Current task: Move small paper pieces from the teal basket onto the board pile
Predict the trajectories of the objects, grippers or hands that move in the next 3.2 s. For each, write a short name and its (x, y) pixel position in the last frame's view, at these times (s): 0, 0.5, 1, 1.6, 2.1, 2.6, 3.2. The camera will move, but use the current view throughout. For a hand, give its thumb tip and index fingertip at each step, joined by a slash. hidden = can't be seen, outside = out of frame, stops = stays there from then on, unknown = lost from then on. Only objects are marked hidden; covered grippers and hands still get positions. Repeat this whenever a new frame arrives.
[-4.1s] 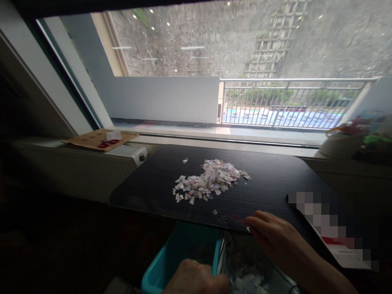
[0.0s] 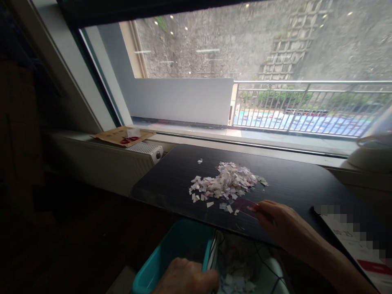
teal plastic basket: hidden hidden hidden (180, 258) (185, 255) (190, 255) (195, 254)
translucent red plastic ruler: (247, 207) (247, 206) (224, 200) (242, 206) (237, 202) (223, 213) (225, 204)
right hand: (255, 212)/(256, 222) (256, 211)/(259, 223) (233, 207)/(230, 214) (254, 212)/(253, 221) (248, 210)/(245, 216) (236, 216)/(235, 227) (234, 213)/(230, 219)

